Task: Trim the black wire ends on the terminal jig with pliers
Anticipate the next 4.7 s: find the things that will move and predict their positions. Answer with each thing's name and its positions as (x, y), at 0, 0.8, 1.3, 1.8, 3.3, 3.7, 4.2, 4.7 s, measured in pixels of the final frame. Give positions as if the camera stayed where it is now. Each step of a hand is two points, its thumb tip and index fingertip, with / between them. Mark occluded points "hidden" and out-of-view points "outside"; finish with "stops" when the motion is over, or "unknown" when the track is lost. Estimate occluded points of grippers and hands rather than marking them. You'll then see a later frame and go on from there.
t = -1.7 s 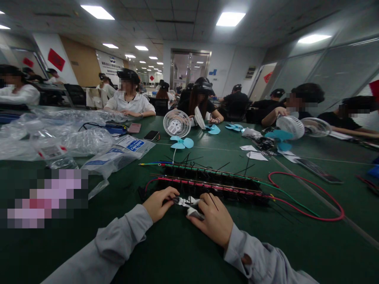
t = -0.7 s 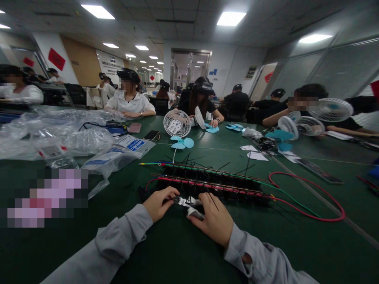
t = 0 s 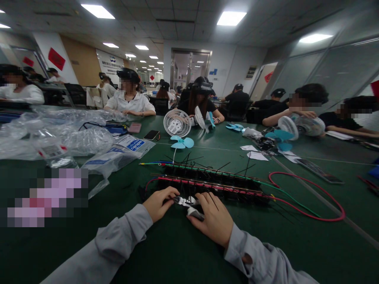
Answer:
right hand: (192, 214)/(195, 196) (192, 214)/(197, 208) (193, 213)/(198, 205) (191, 214)/(197, 201) (193, 214)/(196, 207) stops

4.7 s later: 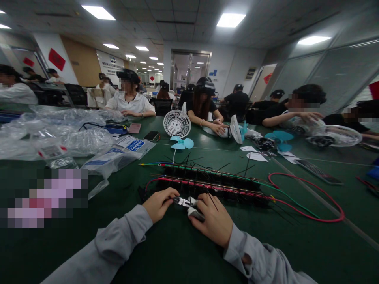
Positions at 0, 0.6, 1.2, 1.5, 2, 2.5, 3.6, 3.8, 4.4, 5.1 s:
left hand: (170, 201)/(179, 196) (170, 201)/(179, 196) (171, 198)/(177, 192) (172, 197)/(173, 198) (172, 197)/(174, 198) (174, 197)/(175, 200) (174, 197)/(174, 202) stops
right hand: (193, 214)/(196, 208) (193, 214)/(196, 208) (194, 213)/(197, 205) (193, 212)/(196, 199) (191, 214)/(197, 200) (190, 213)/(198, 202) (190, 213)/(196, 199) (190, 213)/(197, 200) (194, 213)/(198, 209) (195, 213)/(197, 208)

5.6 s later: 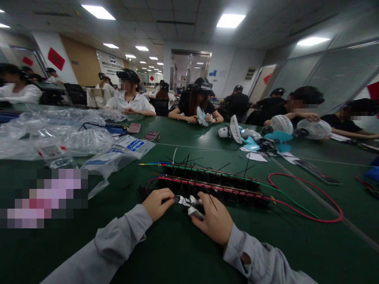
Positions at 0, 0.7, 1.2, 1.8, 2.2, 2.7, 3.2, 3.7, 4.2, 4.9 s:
right hand: (195, 213)/(197, 198) (195, 213)/(196, 200) (195, 213)/(196, 200) (196, 213)/(195, 199) (195, 213)/(196, 200) (195, 213)/(196, 200) (196, 213)/(196, 199) (196, 212)/(198, 205) stops

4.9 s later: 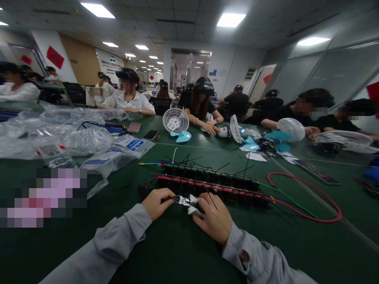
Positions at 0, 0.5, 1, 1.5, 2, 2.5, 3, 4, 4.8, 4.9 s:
right hand: (196, 212)/(198, 206) (196, 212)/(197, 197) (195, 212)/(195, 197) (195, 212)/(195, 198) (196, 212)/(197, 206) (196, 212)/(197, 204) (196, 212)/(197, 205) stops

